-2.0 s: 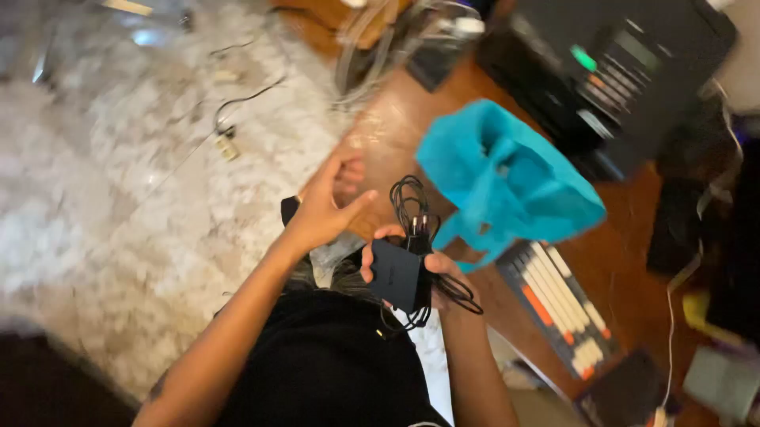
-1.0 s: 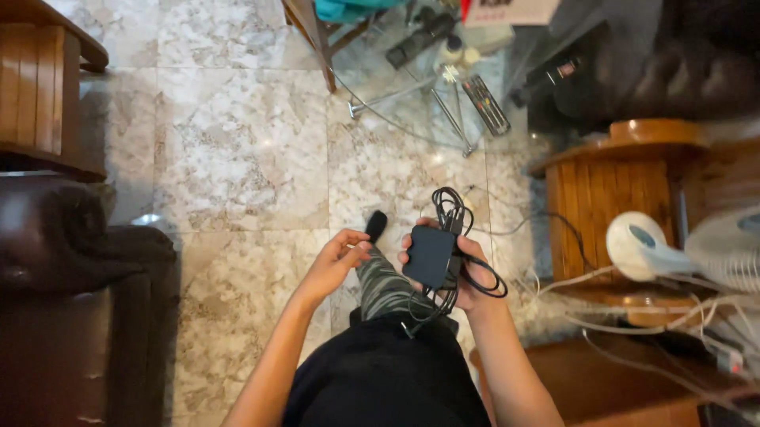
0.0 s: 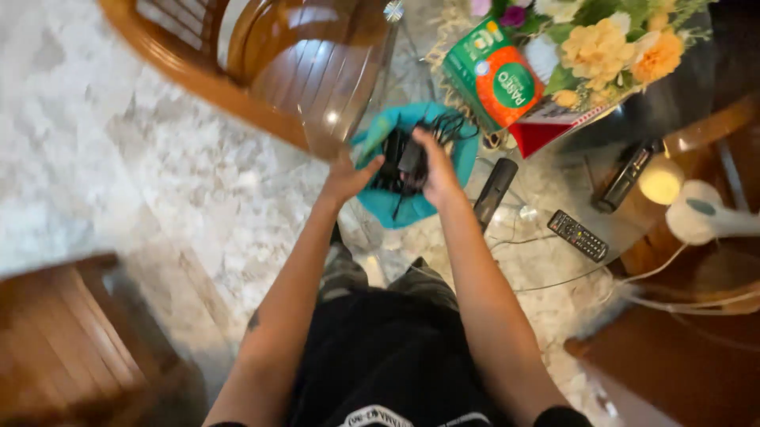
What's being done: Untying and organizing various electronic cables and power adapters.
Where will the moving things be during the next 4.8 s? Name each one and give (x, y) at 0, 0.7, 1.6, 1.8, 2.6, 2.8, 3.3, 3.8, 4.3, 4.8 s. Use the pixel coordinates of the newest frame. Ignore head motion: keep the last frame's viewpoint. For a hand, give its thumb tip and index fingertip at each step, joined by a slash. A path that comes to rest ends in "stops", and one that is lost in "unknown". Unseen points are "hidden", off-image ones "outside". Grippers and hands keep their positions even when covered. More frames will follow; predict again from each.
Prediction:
black square power adapter with bundled cable: (411, 159) (406, 176) (435, 133) (434, 124) (414, 137) (409, 141) (405, 148) (407, 151) (403, 167) (396, 155)
teal fabric tote bag: (410, 164) (413, 166) (415, 155) (416, 147) (409, 151) (406, 153) (410, 160) (414, 157) (414, 174) (402, 164)
left hand: (379, 158)/(350, 136) (375, 203)/(374, 193) (382, 206)/(353, 194) (393, 202)/(394, 205) (379, 178)/(354, 177) (346, 161)/(328, 173) (384, 128)/(365, 115) (406, 125)/(393, 115) (432, 135)/(419, 127) (393, 117)/(390, 85)
right hand: (420, 132)/(410, 139) (400, 159)/(413, 151) (434, 122)/(442, 118) (436, 116)/(442, 115) (405, 133)/(438, 136) (404, 140)/(433, 149) (417, 150)/(446, 124) (412, 157)/(428, 128) (426, 167)/(436, 136) (453, 150)/(476, 139)

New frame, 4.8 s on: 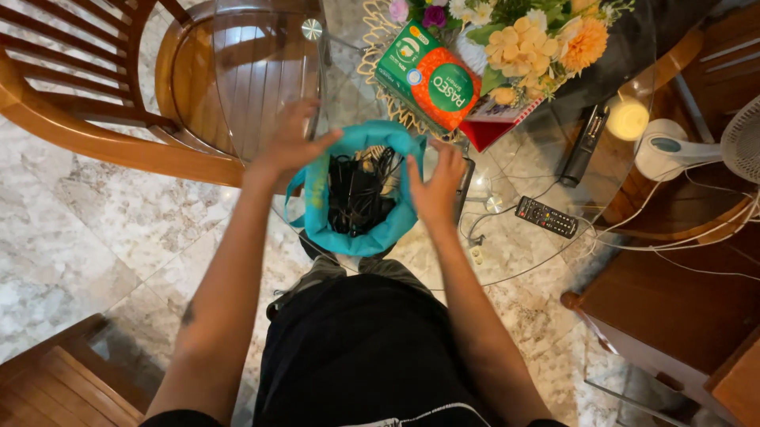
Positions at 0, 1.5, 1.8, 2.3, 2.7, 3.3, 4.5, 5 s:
teal fabric tote bag: (360, 187) (360, 180) (369, 173) (351, 172) (339, 166) (182, 121) stops
left hand: (337, 142)/(324, 109) (304, 200)/(274, 175) (319, 212)/(297, 203) (329, 154)/(324, 124) (332, 153)/(319, 130) (353, 196)/(375, 172) (452, 322)/(451, 313) (442, 278)/(439, 279)
right hand: (410, 158)/(431, 140) (430, 197)/(443, 190) (402, 213)/(431, 208) (400, 153)/(431, 117) (359, 174)/(373, 161) (378, 204)/(384, 179) (516, 372)/(522, 365) (513, 324)/(516, 315)

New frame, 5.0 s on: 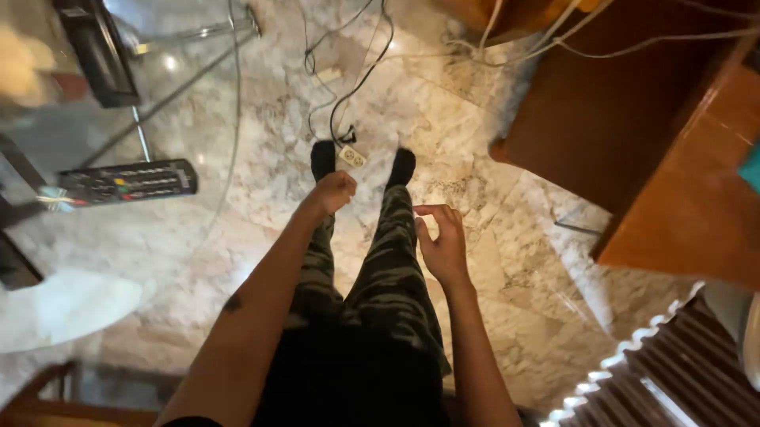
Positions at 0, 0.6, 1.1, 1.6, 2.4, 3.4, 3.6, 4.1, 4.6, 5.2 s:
black plug-in power adapter with long cable and strap: (350, 97) (350, 97) (350, 97) (390, 96) (371, 60) (435, 98) (469, 51) (457, 81) (404, 54) (439, 59)
left hand: (355, 187)/(354, 189) (372, 131)/(361, 127) (360, 158)/(356, 156) (395, 108)/(404, 117) (392, 88)/(390, 81) (452, 88)/(448, 97) (474, 95)/(464, 87) (475, 135)/(459, 120) (403, 93)/(387, 90) (450, 94)/(449, 72)
right hand: (418, 225)/(415, 213) (392, 140)/(391, 140) (404, 155)/(403, 156) (400, 91)/(380, 95) (429, 85)/(410, 97) (457, 152)/(436, 159) (454, 153)/(439, 167) (459, 60)/(481, 23) (457, 8)/(459, 9) (472, 32)/(492, 23)

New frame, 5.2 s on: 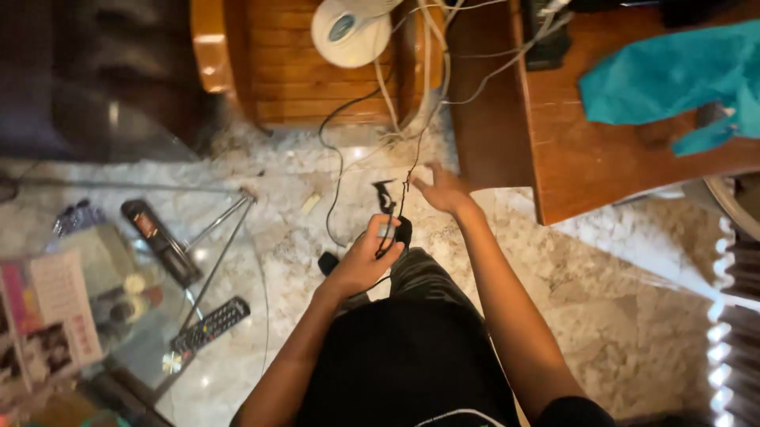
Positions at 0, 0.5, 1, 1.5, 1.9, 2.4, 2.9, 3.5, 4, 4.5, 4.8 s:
black plug-in power adapter with long cable and strap: (394, 208) (476, 112) (530, 40) outside outside outside outside outside outside (430, 141) (369, 295)
left hand: (402, 247)/(396, 228) (460, 125)/(464, 139) (528, 26)/(542, 37) outside outside outside outside outside (449, 4)/outside (387, 169)/(381, 177) (328, 313)/(327, 325)
right hand: (411, 179)/(427, 163) (500, 110)/(486, 116) (538, 49)/(522, 75) outside outside outside outside outside outside (437, 106)/(371, 104) (355, 281)/(329, 272)

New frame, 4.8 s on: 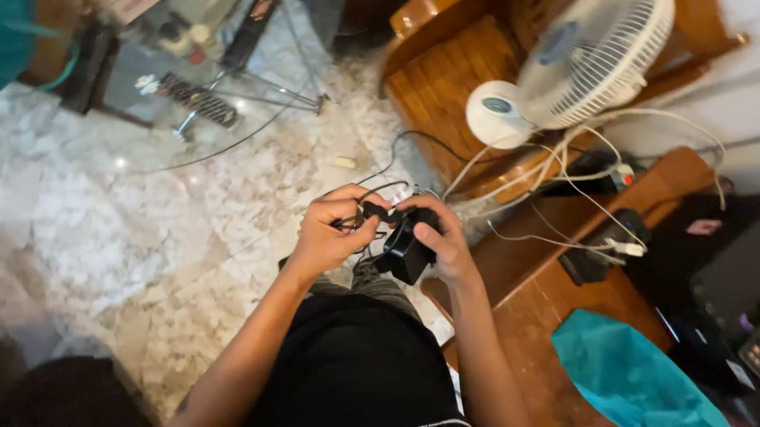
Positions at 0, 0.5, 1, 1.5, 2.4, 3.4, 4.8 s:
black plug-in power adapter with long cable and strap: (410, 247) (224, 305) (179, 326) (167, 342) (205, 327) (254, 296) outside
left hand: (377, 220)/(368, 224) (187, 285)/(179, 273) (142, 321)/(142, 312) (133, 321)/(141, 310) (98, 299)/(146, 294) (138, 290)/(138, 274) outside
right hand: (419, 228)/(402, 206) (228, 287)/(228, 264) (168, 319)/(164, 275) (155, 347)/(134, 316) (185, 319)/(193, 300) (255, 273)/(273, 238) (531, 422)/outside

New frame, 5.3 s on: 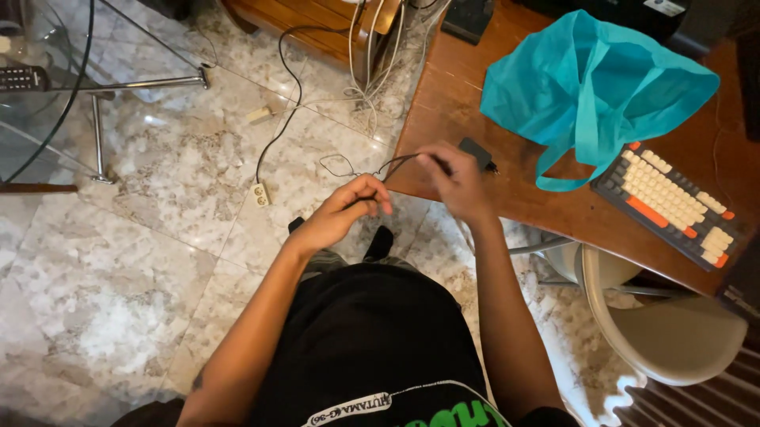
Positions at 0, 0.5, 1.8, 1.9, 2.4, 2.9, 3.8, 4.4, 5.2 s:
black plug-in power adapter with long cable and strap: (474, 155) (462, 160) (457, 154) stops
left hand: (373, 203)/(386, 202) (340, 198)/(338, 204) (337, 162)/(350, 177) (349, 170)/(360, 173) (336, 149)/(353, 136) (326, 141)/(348, 131) (237, 130)/(261, 135) (218, 127)/(235, 115) (200, 137)/(209, 118)
right hand: (421, 160)/(418, 156) (533, 99)/(523, 100) (409, 173)/(406, 163) (408, 166)/(399, 153) (357, 195)/(349, 180) (351, 199)/(355, 183) (379, 204)/(369, 208) (376, 206)/(367, 199) (381, 197)/(375, 188)

